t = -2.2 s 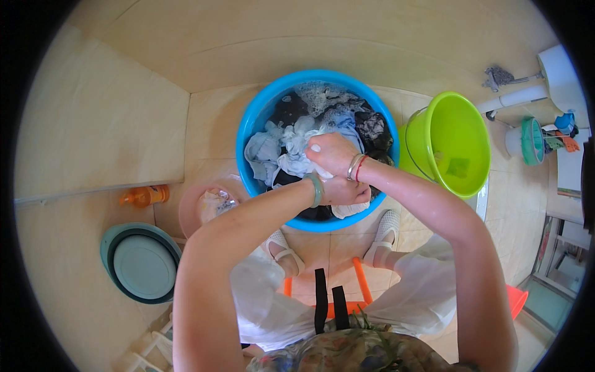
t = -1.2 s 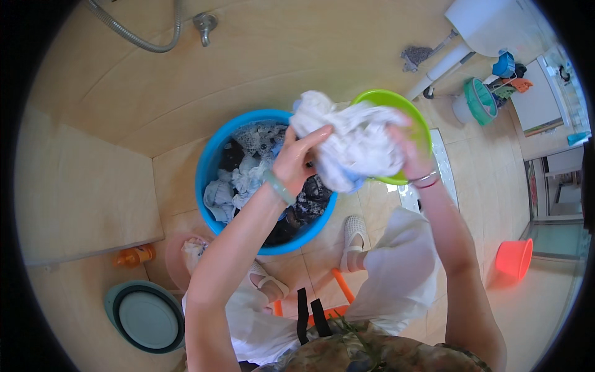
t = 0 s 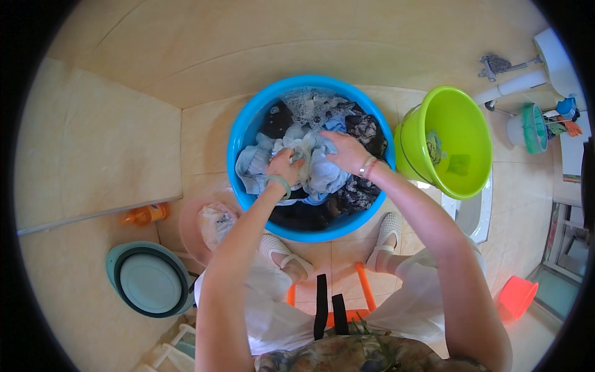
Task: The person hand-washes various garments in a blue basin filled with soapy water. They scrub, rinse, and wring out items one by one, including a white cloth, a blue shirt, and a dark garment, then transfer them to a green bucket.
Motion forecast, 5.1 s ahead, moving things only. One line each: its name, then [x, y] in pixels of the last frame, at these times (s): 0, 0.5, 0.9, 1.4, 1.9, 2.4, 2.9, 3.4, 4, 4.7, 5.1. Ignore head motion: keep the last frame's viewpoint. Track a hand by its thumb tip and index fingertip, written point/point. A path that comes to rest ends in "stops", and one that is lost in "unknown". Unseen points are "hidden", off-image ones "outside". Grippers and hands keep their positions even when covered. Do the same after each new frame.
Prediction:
white garment with blue print: [299, 151] [259, 113] [255, 96] [270, 116] [283, 114] [275, 121] [275, 121] [284, 121] [294, 114] [295, 114] [292, 120]
left hand: [305, 162]/[295, 155] [243, 79]/[247, 81] [238, 95]/[233, 91] [290, 148]/[286, 121] [298, 131]/[292, 121] [265, 118]/[285, 111] [273, 130]/[284, 124] [278, 133]/[274, 127] [278, 113]/[301, 115] [276, 127]/[286, 125] [283, 131]/[279, 130]
right hand: [331, 155]/[326, 132] [301, 134]/[302, 108] [319, 104]/[325, 85] [308, 143]/[302, 128] [301, 134]/[299, 125] [262, 182]/[249, 166] [272, 131]/[276, 129] [309, 134]/[306, 125] [280, 179]/[275, 170] [296, 114]/[300, 113] [310, 128]/[310, 119]

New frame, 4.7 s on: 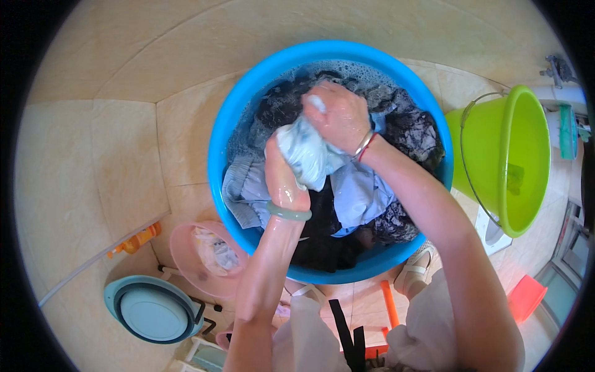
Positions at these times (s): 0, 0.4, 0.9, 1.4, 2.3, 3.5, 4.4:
white garment with blue print: [305, 149] [300, 136] [302, 140] [301, 145] [303, 135] [307, 134] [320, 125]
left hand: [271, 131]/[287, 123] [283, 130]/[276, 124] [279, 135]/[297, 127] [263, 133]/[293, 127] [296, 130]/[290, 124] [268, 126]/[281, 121] [319, 132]/[302, 113]
right hand: [302, 108]/[308, 105] [322, 120]/[322, 106] [311, 187]/[300, 175] [262, 226]/[263, 219] [337, 128]/[331, 121] [331, 97]/[334, 88] [333, 126]/[326, 121]

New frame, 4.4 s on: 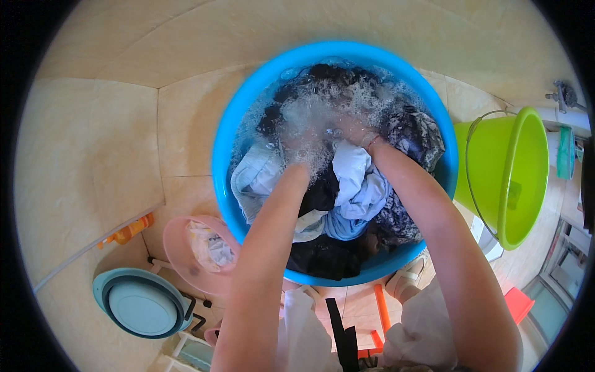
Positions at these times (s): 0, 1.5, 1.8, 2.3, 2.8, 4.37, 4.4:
white garment with blue print: [316, 128] [369, 149] [365, 146] [379, 169] [381, 174] [343, 187] [337, 182]
left hand: [315, 135]/[299, 116] [299, 129]/[346, 117] [359, 152]/[332, 139] [391, 246]/[403, 239] [400, 237]/[406, 233] [369, 247]/[369, 244] [367, 242]/[368, 237]
right hand: [328, 130]/[321, 125] [430, 123]/[397, 103] [424, 115]/[386, 108] [393, 130]/[350, 135] [410, 127]/[352, 120] [330, 159]/[328, 178] [336, 152]/[328, 172]

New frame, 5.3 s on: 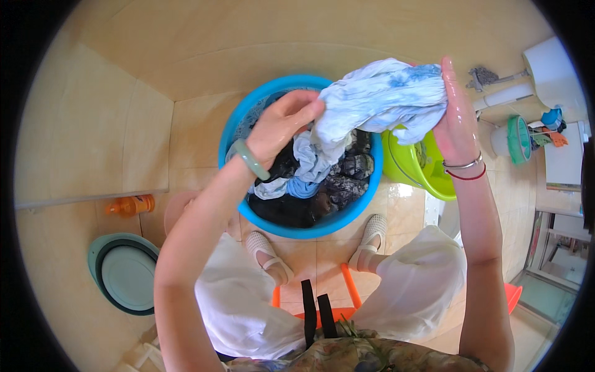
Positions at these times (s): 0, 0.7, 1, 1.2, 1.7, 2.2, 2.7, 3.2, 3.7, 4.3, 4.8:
white garment with blue print: [381, 100] [481, 120] [445, 137] [435, 143] [416, 142] stops
blue shirt: [301, 187] [301, 187] [301, 187] [301, 187] [301, 187] [301, 187] [301, 187] [296, 183] [322, 135] [292, 80] [284, 133]
pale gray-blue garment: [311, 156] [311, 156] [311, 156] [311, 156] [305, 152] [320, 148] [302, 97] stops
left hand: [324, 101]/[323, 96] [479, 114]/[462, 108] [469, 120]/[464, 119] [441, 133]/[424, 116] [294, 170]/[278, 142] [251, 169]/[251, 160] [271, 184]/[275, 163] [265, 185]/[278, 150] [298, 184]/[293, 139] [258, 92]/[248, 77] [276, 132]/[257, 121]
right hand: [446, 62]/[411, 65] [507, 122]/[505, 116] [473, 131]/[472, 131] [451, 141]/[453, 136] [312, 163]/[313, 134] [336, 145]/[341, 145] [306, 184]/[314, 168] [309, 186]/[312, 181] [357, 126]/[361, 116] [361, 23]/[364, 23] [283, 131]/[280, 111]

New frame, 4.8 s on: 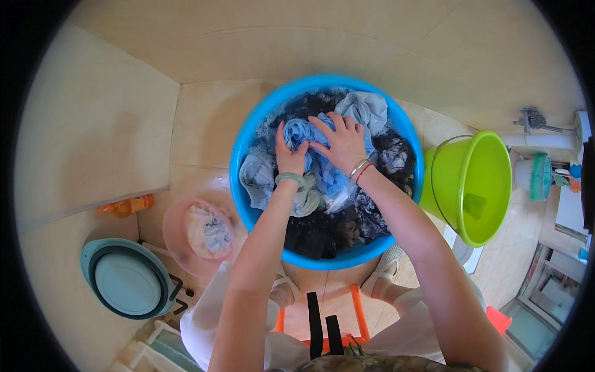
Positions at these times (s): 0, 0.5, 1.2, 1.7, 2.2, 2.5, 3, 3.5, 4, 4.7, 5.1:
blue shirt: [316, 144] [318, 162] [321, 171] [317, 165] [317, 148] [314, 154] [310, 153] [323, 168] [330, 154] [315, 162] [324, 156]
left hand: [305, 140]/[283, 123] [306, 148]/[294, 145] [308, 143]/[316, 138] [306, 145]/[310, 144] [306, 154]/[303, 136] [306, 152]/[293, 136] [297, 133]/[292, 127] [300, 137]/[309, 134] [310, 143]/[306, 135] [303, 146]/[290, 127] [308, 128]/[323, 130]
right hand: [316, 144]/[315, 118] [321, 146]/[326, 143] [278, 220]/[285, 203] [326, 137]/[331, 132] [318, 167]/[319, 144] [323, 159]/[324, 144] [306, 159]/[309, 143] [286, 194]/[303, 189] [357, 128]/[360, 129] [318, 156]/[320, 153] [293, 182]/[303, 160]

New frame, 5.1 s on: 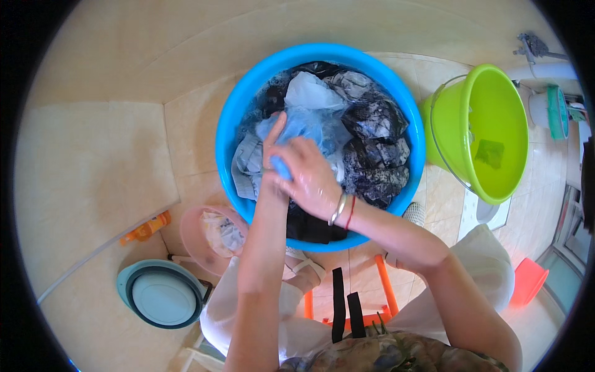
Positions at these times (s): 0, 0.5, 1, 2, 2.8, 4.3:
blue shirt: [299, 141] [290, 154] [328, 157] [311, 142] [334, 143] [308, 144]
left hand: [277, 117]/[295, 114] [270, 135]/[286, 130] [363, 201]/[351, 175] [271, 145]/[265, 137] [304, 131]/[307, 134] [306, 147]/[295, 128]
right hand: [270, 178]/[273, 154] [245, 181]/[256, 176] [367, 151]/[369, 141] [344, 127]/[350, 109] [313, 144]/[315, 139] [317, 145]/[321, 131]

